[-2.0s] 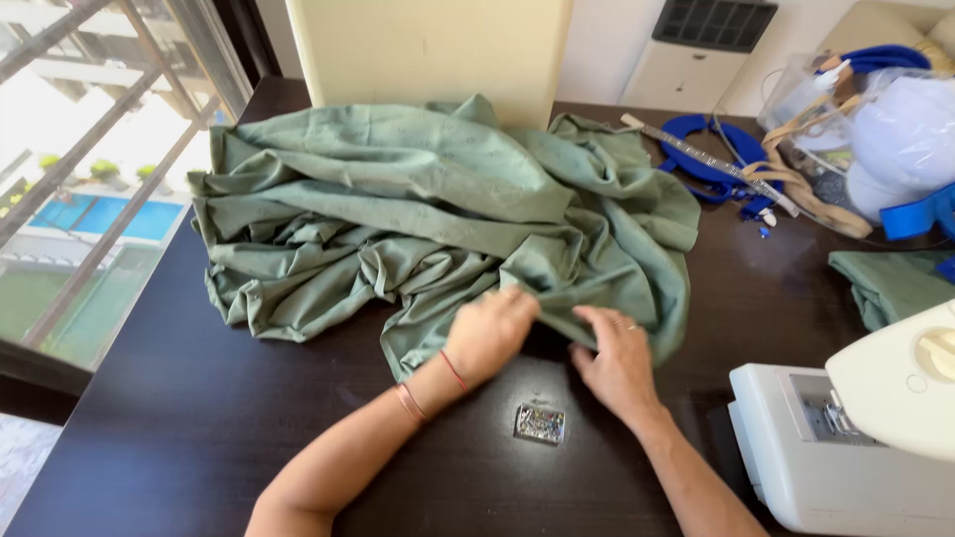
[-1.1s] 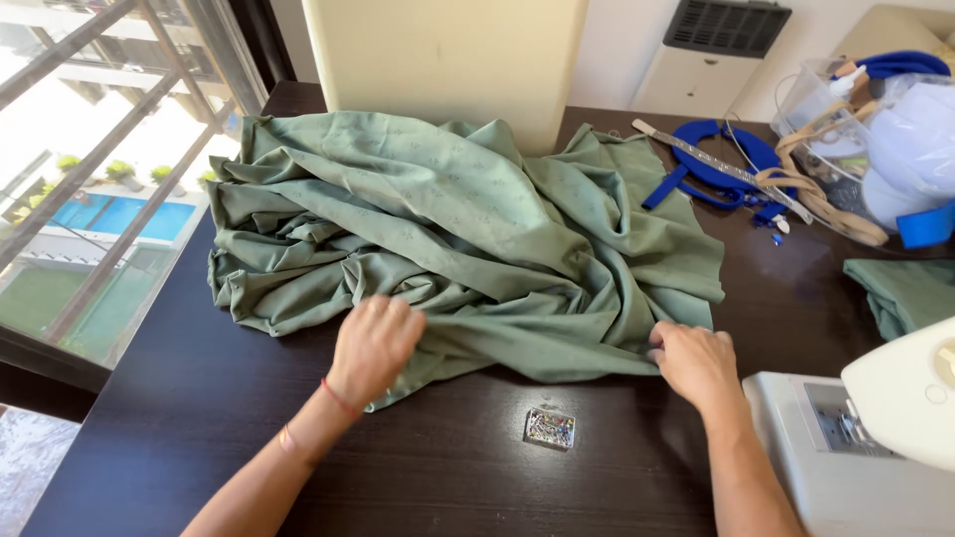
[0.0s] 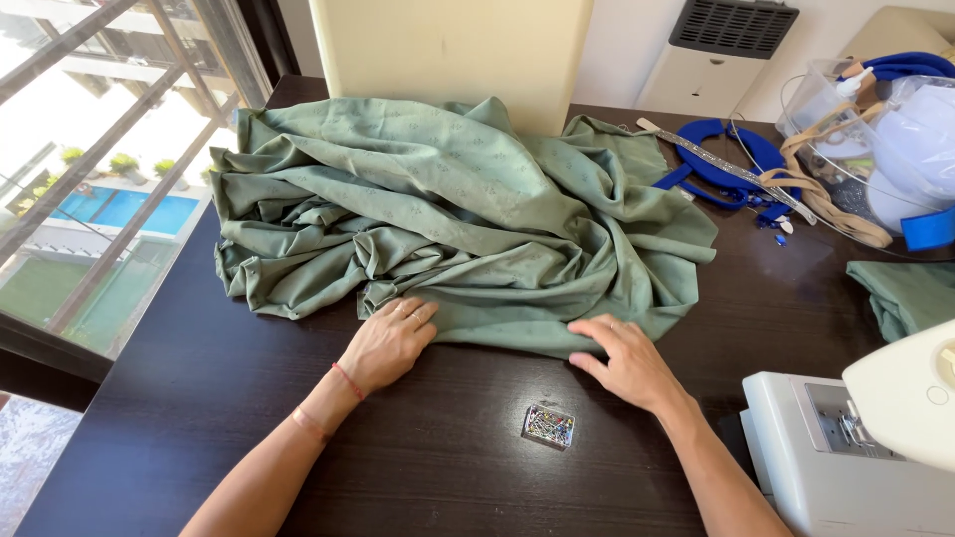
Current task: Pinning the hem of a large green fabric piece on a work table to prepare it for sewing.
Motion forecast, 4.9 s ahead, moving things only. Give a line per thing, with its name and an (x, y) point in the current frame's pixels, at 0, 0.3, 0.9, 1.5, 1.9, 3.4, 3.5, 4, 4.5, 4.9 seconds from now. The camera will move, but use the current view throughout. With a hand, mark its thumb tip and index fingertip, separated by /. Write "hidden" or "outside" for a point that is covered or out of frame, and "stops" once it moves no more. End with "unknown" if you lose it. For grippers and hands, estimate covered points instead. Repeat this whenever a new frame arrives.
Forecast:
left hand: (431, 332)/(428, 332) (427, 349)/(422, 347) (419, 359)/(431, 350) (417, 359)/(421, 363) (421, 372)/(421, 366) (569, 451)/(558, 362) (562, 426)/(555, 353) (544, 376)/(555, 343) (544, 392)/(552, 352) (542, 389)/(551, 351)
right hand: (571, 358)/(570, 327) (578, 371)/(576, 354) (581, 396)/(582, 386) (590, 394)/(594, 410) (586, 394)/(609, 411) (563, 431)/(570, 427) (552, 414)/(574, 423) (558, 426)/(573, 429) (556, 424)/(571, 428) (568, 402)/(577, 398)

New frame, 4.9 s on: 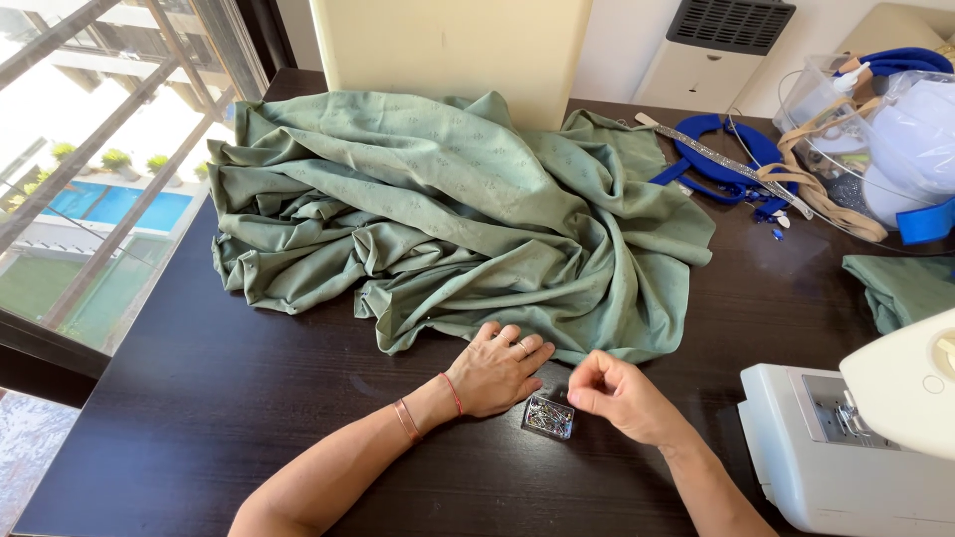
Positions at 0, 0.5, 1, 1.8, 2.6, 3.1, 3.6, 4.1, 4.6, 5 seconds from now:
sewing pin: (569, 391) (542, 340) (541, 353) (537, 354) hidden hidden hidden hidden hidden hidden
left hand: (543, 383)/(552, 345) (539, 387)/(549, 357) (532, 395)/(529, 354) (533, 395)/(522, 358) (526, 399)/(518, 348) (437, 338)/(431, 319) (404, 312)/(408, 312) (550, 318)/(548, 324) (553, 278)/(553, 262) (548, 240)/(541, 231)
right hand: (569, 395)/(578, 392) (545, 337)/(545, 330) (549, 351)/(551, 347) (540, 349)/(552, 356) (544, 371)/(554, 340) (617, 341)/(614, 322) (585, 352)/(600, 358) (608, 418)/(604, 337) (641, 287)/(625, 280) (672, 350)/(692, 369)

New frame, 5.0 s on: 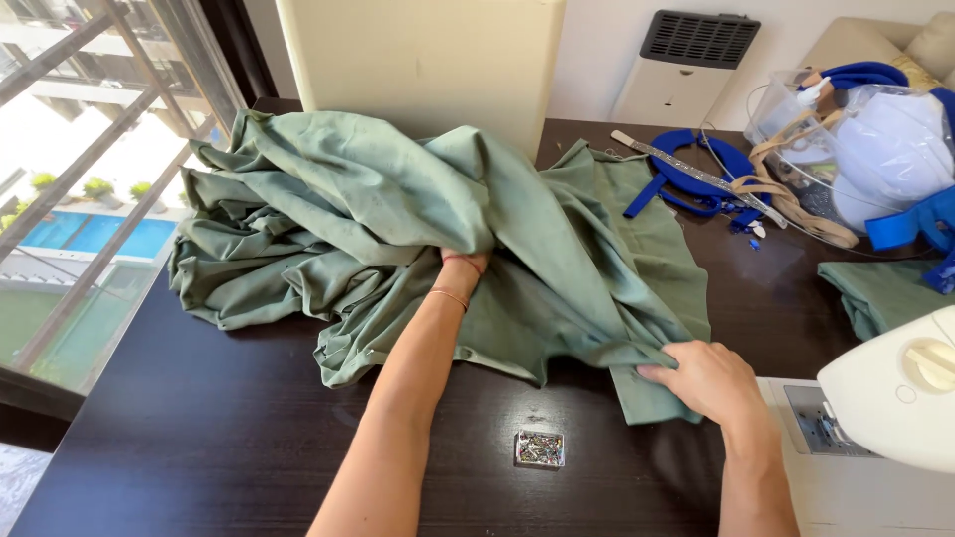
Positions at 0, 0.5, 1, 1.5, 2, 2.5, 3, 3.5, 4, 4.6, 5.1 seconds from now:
left hand: (525, 260)/(519, 252) (477, 327)/(457, 325) (435, 362)/(423, 357) (444, 380)/(432, 369) (443, 379)/(420, 376) (432, 384)/(412, 383) (430, 378)/(413, 379) (426, 373)/(409, 376) (421, 376)/(409, 353) (536, 391)/(543, 387) (539, 396)/(545, 383)
right hand: (650, 368)/(670, 385) (641, 411)/(612, 341) (581, 392)/(574, 368) (580, 383)/(584, 383) (581, 381)/(585, 372) (575, 391)/(574, 377) (577, 378)/(583, 386) (570, 377)/(587, 387) (568, 379)/(584, 384) (565, 377)/(582, 377) (533, 458)/(547, 450)

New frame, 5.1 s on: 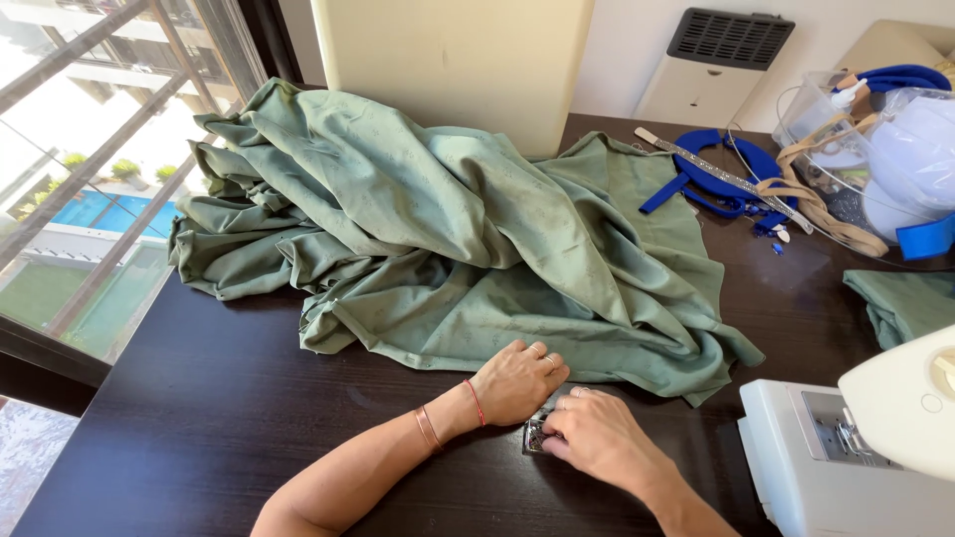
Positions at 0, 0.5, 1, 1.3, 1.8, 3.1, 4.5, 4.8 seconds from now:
left hand: (551, 386)/(558, 374) (529, 363)/(546, 345) (517, 361)/(535, 343) (514, 365)/(530, 351) (513, 370)/(522, 361) (523, 368)/(510, 366) (398, 352)/(393, 359) (520, 348)/(524, 348)
right hand: (543, 446)/(557, 439) (542, 427)/(556, 429) (551, 436)/(545, 427) (556, 359)/(553, 357) (547, 354)/(546, 354) (541, 353)/(537, 344) (646, 347)/(637, 336) (599, 375)/(596, 343)

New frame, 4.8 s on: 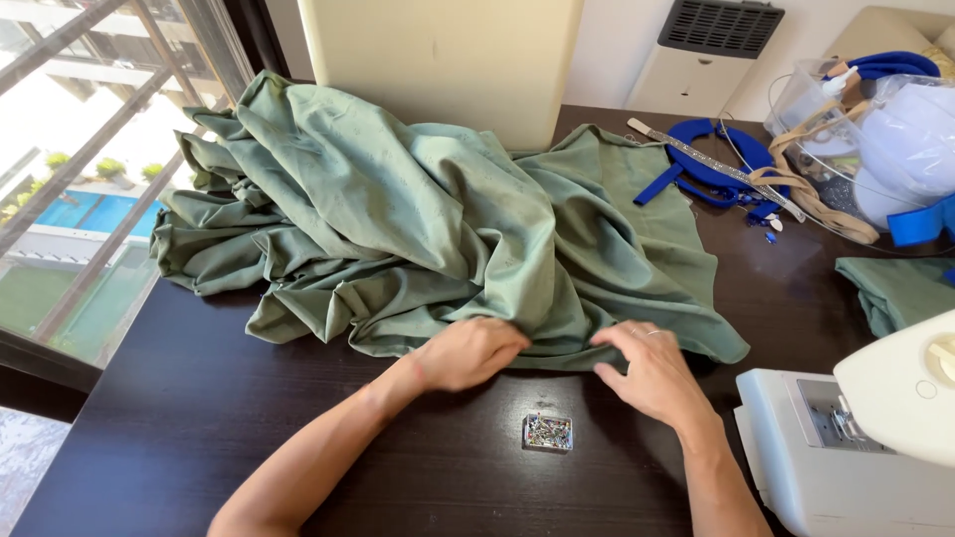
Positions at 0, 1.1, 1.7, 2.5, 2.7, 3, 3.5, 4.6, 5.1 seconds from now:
left hand: (520, 348)/(524, 347) (448, 378)/(452, 372) (442, 375)/(435, 374) (440, 376)/(430, 376) (440, 375)/(428, 376) (439, 376)/(427, 377) (436, 377)/(425, 380) (496, 348)/(499, 360) (540, 372)/(553, 375)
right hand: (599, 373)/(596, 342) (589, 383)/(592, 377) (581, 377)/(581, 373) (577, 393)/(575, 377) (577, 391)/(576, 377) (575, 389)/(577, 382) (575, 377)/(581, 380) (575, 375)/(597, 380) (555, 398)/(561, 396)

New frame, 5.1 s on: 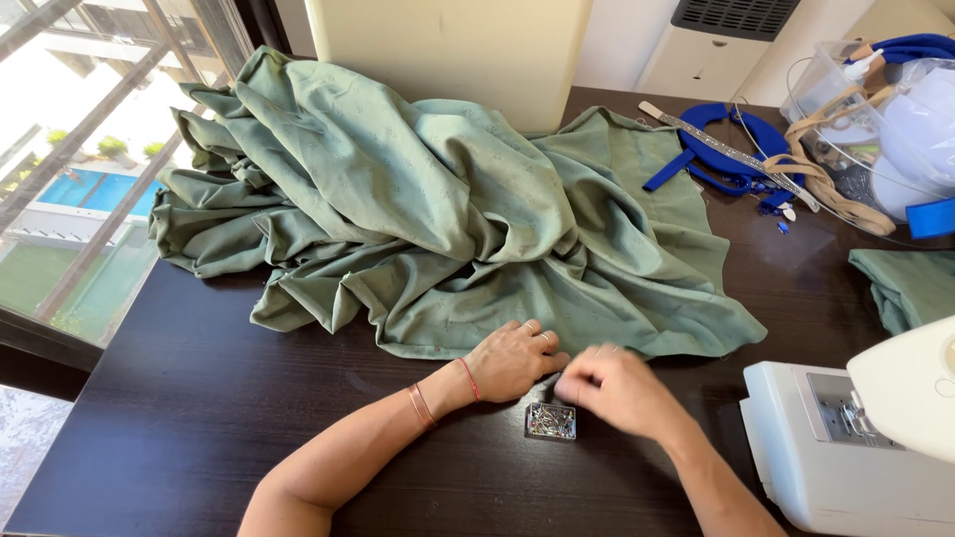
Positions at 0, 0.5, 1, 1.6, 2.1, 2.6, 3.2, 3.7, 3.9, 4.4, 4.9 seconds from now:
left hand: (543, 361)/(556, 364) (539, 364)/(560, 364) (544, 362)/(548, 367) (546, 362)/(544, 369) (547, 370)/(543, 371) (567, 379)/(555, 371) (453, 271)/(451, 273) (450, 349)/(446, 362) (469, 368)/(459, 377) (456, 328)/(458, 327) (442, 322)/(438, 327)
right hand: (557, 388)/(564, 386) (570, 366)/(571, 364) (587, 365)/(594, 368) (571, 363)/(578, 361) (568, 368)/(576, 366) (561, 375)/(582, 362) (666, 322)/(669, 314) (659, 325)/(664, 332) (672, 364)/(675, 330) (593, 370)/(587, 348) (577, 328)/(579, 330)

